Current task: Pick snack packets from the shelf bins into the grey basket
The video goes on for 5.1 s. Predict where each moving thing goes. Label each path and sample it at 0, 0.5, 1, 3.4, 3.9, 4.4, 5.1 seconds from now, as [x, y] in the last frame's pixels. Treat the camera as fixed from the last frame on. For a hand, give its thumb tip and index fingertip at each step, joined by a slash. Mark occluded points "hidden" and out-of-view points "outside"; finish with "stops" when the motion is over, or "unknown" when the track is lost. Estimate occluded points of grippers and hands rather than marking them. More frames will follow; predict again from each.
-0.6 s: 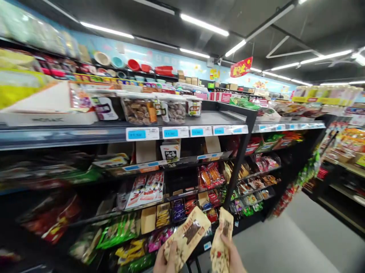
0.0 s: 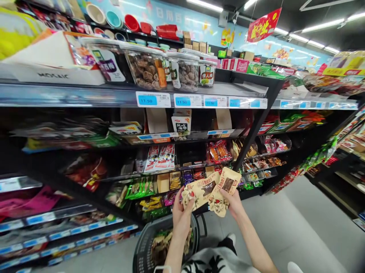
tan snack packet: [224, 192] [219, 199] [216, 200] hidden hidden hidden hidden
tan snack packet: [201, 191] [196, 194] [192, 198] [251, 196] [256, 197] [255, 189] [249, 180]
left hand: [192, 197]/[184, 187] [183, 194]/[191, 188] [182, 199]/[183, 192] [257, 197]/[250, 196] [261, 198]/[254, 196] [253, 188]/[246, 187] [251, 189]/[245, 189]
right hand: [220, 190]/[219, 184] [217, 196]/[215, 191] [212, 197]/[211, 191] unknown

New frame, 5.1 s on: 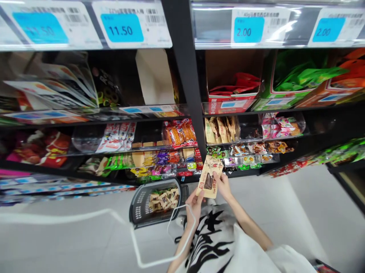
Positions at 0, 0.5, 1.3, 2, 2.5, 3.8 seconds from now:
tan snack packet: [210, 177] [210, 175] [205, 173] [212, 162] [247, 129] [230, 128]
left hand: [203, 191]/[203, 187] [203, 190]/[205, 189] [199, 190]/[200, 189] [206, 194]/[208, 190] [210, 198]/[214, 196] [209, 198]/[214, 197]
right hand: [214, 172]/[212, 176] [214, 172]/[210, 173] [202, 193]/[204, 185] [223, 170]/[223, 174] [262, 144]/[259, 140] [229, 121]/[230, 119]

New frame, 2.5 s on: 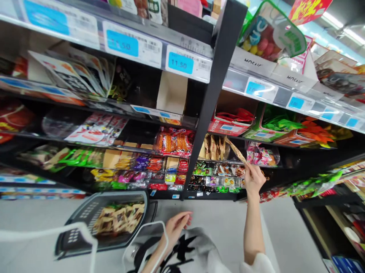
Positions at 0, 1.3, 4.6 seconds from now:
tan snack packet: [237, 151] [220, 147] hidden
left hand: [190, 215]/[193, 214] [188, 216]/[192, 215] [119, 249]/[107, 262]
right hand: [246, 166]/[244, 163] [221, 141]/[222, 139] [103, 206]/[103, 207]

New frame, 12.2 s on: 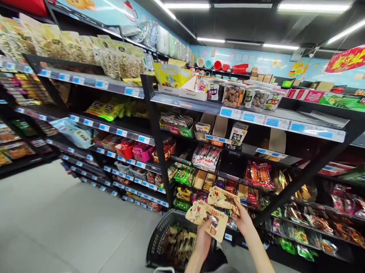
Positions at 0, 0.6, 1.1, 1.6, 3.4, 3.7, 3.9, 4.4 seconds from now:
tan snack packet: [224, 199] [227, 197] [227, 196] [228, 198] [223, 207] [225, 202] [231, 197] [244, 193]
tan snack packet: [207, 219] [210, 220] [207, 217] [204, 217] [204, 216] [204, 215] [205, 216] [212, 214]
left hand: [211, 217]/[207, 211] [216, 224]/[210, 212] [212, 218]/[207, 212] [207, 216]/[204, 213] [201, 215]/[204, 215] [199, 214]/[201, 212] [201, 217]/[202, 211] [209, 217]/[208, 210]
right hand: [233, 199]/[234, 200] [235, 199]/[235, 200] [234, 200]/[233, 200] [233, 203]/[233, 203] [229, 212]/[227, 211] [233, 206]/[231, 206] [240, 204]/[239, 203] [250, 205]/[250, 201]

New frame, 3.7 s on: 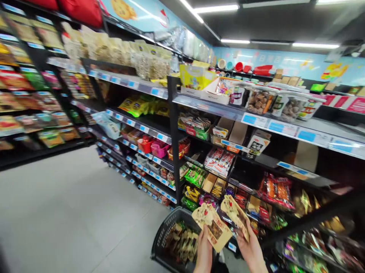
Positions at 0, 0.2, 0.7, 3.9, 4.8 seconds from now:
tan snack packet: [236, 216] [243, 212] [260, 213] outside [324, 208]
tan snack packet: [212, 226] [213, 227] [221, 227] outside outside
left hand: [207, 224]/[209, 221] [209, 227]/[211, 221] [217, 230]/[217, 221] outside outside
right hand: [245, 224]/[243, 223] [254, 224]/[252, 221] [267, 229]/[266, 223] outside [330, 217]/[327, 210]

